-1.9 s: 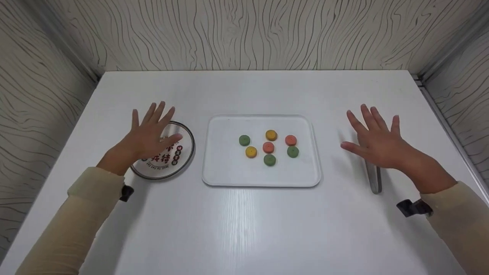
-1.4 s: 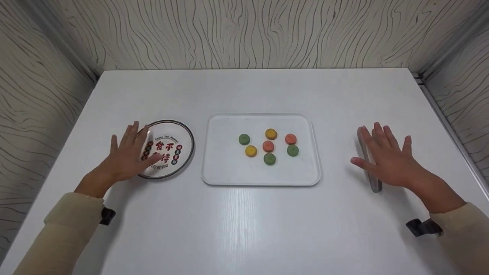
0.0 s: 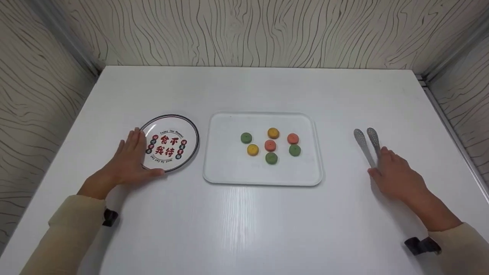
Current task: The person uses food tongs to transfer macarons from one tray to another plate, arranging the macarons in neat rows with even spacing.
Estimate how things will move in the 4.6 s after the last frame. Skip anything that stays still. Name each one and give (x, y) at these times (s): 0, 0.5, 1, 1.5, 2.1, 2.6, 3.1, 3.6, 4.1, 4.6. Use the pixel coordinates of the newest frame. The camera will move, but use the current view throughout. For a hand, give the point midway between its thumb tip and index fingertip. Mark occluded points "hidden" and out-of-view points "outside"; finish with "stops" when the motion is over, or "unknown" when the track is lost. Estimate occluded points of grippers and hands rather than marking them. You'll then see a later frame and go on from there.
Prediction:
metal food tongs: (374, 154) (372, 153) (372, 153) (372, 151) (374, 143) (363, 142) (355, 140) (341, 136) (328, 135) (324, 138)
right hand: (383, 166) (384, 165) (379, 167) (384, 166) (390, 159) (379, 156) (366, 150) (352, 146) (340, 144) (334, 148)

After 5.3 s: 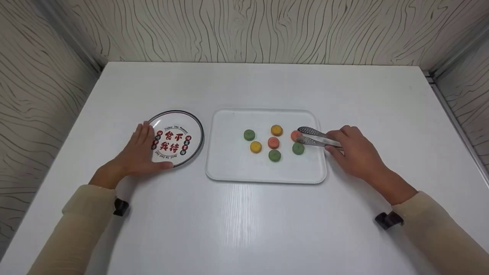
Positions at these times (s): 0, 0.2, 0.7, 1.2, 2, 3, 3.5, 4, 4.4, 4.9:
metal food tongs: (323, 139) (322, 140) (323, 140) (323, 141) (324, 137) (313, 122) (300, 115) (288, 110) (274, 109) (251, 106)
pink macaron: (296, 135) (296, 135) (296, 135) (297, 136) (297, 133) (285, 119) (271, 113) (259, 108) (245, 107) (224, 104)
right hand: (333, 149) (331, 149) (332, 151) (332, 150) (333, 147) (322, 133) (309, 125) (296, 121) (283, 119) (262, 117)

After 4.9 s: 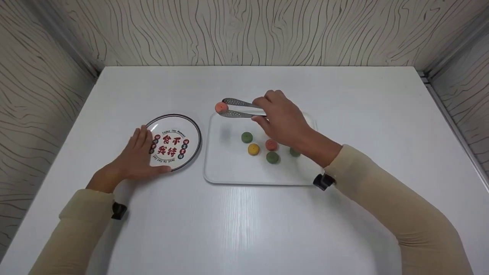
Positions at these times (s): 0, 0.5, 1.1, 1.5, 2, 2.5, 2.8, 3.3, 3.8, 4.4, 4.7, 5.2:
metal food tongs: (248, 109) (227, 108) (205, 106) (196, 109) (182, 123) (178, 126) (177, 128) (179, 129) (179, 129) (176, 119) (178, 115) (185, 118)
pink macaron: (221, 108) (200, 106) (180, 105) (171, 108) (161, 122) (159, 127) stops
right hand: (259, 120) (238, 117) (217, 116) (208, 118) (195, 129) (189, 132) (188, 135) (189, 137) (190, 137) (187, 126) (191, 124) (197, 126)

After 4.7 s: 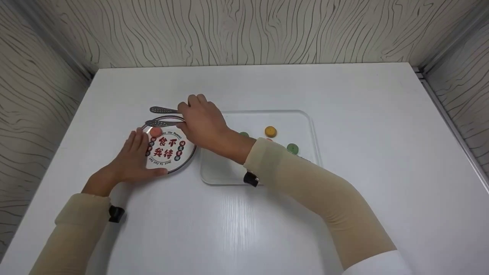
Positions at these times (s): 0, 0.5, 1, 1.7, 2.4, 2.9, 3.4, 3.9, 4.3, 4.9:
metal food tongs: (173, 117) (180, 119) (196, 124) (216, 122) (243, 126) (257, 129) (270, 132) (281, 133) (291, 134) (307, 138)
right hand: (186, 125) (192, 127) (208, 131) (227, 131) (253, 136) (268, 138) (279, 142) (291, 143) (300, 145) (317, 149)

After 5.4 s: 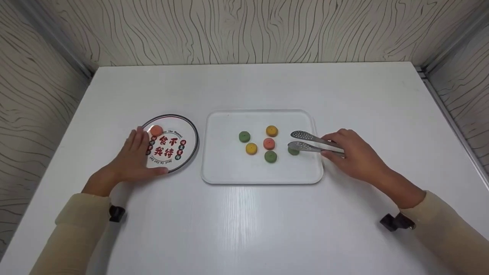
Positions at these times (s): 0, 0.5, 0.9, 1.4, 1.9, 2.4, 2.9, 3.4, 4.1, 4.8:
metal food tongs: (317, 144) (320, 147) (321, 151) (320, 151) (319, 151) (319, 148) (314, 141) (306, 135) (291, 120) (272, 110)
green macaron: (293, 150) (293, 150) (293, 150) (293, 150) (293, 149) (292, 147) (286, 138) (278, 132) (262, 118) (243, 107)
right hand: (328, 154) (332, 158) (332, 161) (332, 162) (330, 162) (330, 159) (324, 152) (316, 145) (300, 131) (282, 120)

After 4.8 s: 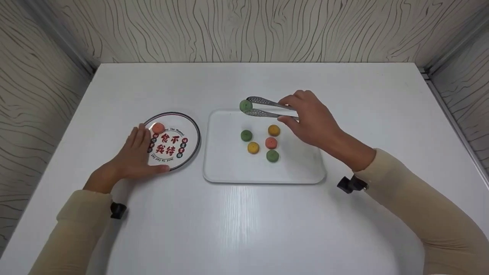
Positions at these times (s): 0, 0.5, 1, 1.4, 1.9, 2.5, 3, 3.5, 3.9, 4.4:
metal food tongs: (275, 109) (261, 107) (244, 108) (235, 108) (226, 109) (205, 118) (198, 120) (193, 124) (192, 127) (190, 127)
green macaron: (245, 106) (233, 104) (217, 107) (207, 107) (199, 109) (181, 118) (175, 122) (172, 126) stops
right hand: (285, 120) (272, 118) (255, 119) (245, 119) (236, 118) (216, 126) (209, 128) (205, 131) (204, 133) (202, 133)

